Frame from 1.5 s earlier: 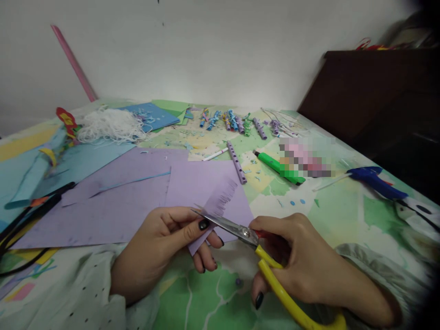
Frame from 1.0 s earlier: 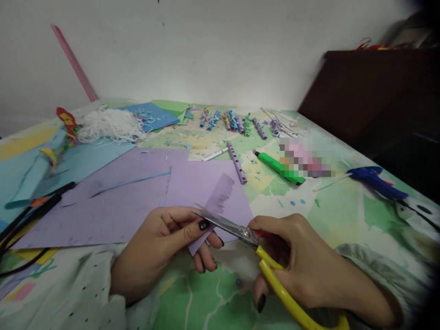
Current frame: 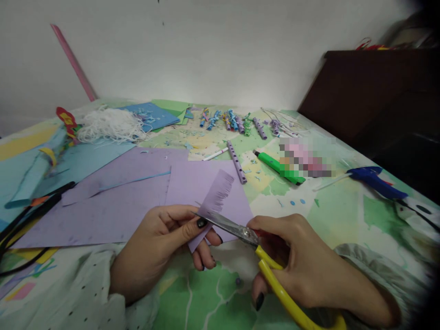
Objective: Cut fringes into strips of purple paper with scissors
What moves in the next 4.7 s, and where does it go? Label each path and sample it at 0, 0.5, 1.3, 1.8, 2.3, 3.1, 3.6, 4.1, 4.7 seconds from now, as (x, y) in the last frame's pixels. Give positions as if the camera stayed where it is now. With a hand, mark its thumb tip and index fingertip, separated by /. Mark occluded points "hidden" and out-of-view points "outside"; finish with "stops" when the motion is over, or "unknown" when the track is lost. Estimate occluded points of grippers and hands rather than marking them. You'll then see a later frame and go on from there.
right hand: (243, 291)/(261, 262) (245, 285)/(267, 264) (245, 289)/(265, 263) (244, 288)/(264, 262) (242, 289)/(263, 266) (247, 281)/(266, 263) (242, 288)/(264, 262) stops

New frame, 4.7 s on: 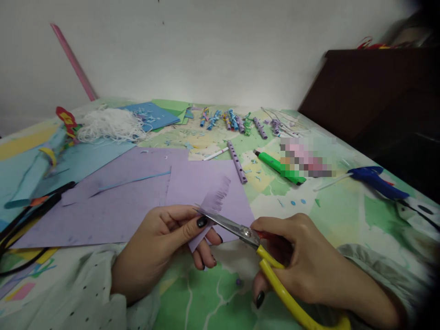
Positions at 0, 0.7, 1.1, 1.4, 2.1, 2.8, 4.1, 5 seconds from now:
left hand: (217, 221)/(221, 238) (217, 221)/(220, 240) (214, 221)/(219, 228) (218, 222)/(221, 231) (217, 223)/(220, 238) (216, 221)/(219, 229) (218, 221)/(221, 229) (217, 223)/(220, 233)

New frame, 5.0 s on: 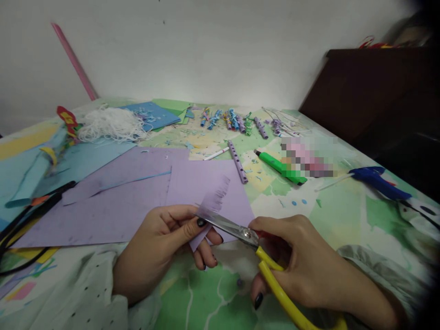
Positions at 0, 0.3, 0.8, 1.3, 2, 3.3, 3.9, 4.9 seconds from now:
right hand: (244, 289)/(260, 264) (245, 289)/(268, 266) (245, 284)/(268, 264) (247, 282)/(268, 264) (246, 280)/(264, 260) (245, 284)/(267, 264) (242, 282)/(263, 260) (241, 288)/(261, 261)

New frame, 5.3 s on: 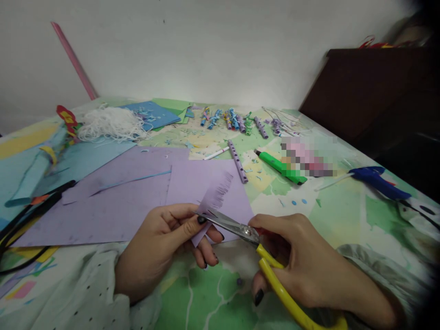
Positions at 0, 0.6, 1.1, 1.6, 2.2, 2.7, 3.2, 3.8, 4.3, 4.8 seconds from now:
fringed purple paper strip: (211, 206) (211, 207) (212, 208) (213, 210) (213, 208) (212, 206) (212, 209) (214, 207) (211, 215) (214, 212)
left hand: (217, 220)/(223, 227) (219, 220)/(222, 233) (218, 220)/(221, 235) (217, 221)/(221, 238) (218, 220)/(220, 238) (217, 220)/(223, 230) (219, 221)/(222, 233) (220, 220)/(222, 230) (217, 220)/(221, 237) (219, 223)/(223, 234)
right hand: (243, 287)/(264, 260) (243, 288)/(263, 263) (246, 281)/(266, 263) (243, 283)/(263, 261) (245, 280)/(262, 261) (241, 288)/(259, 259) (245, 284)/(264, 262) (243, 287)/(262, 262) (240, 283)/(255, 257) (241, 279)/(256, 256)

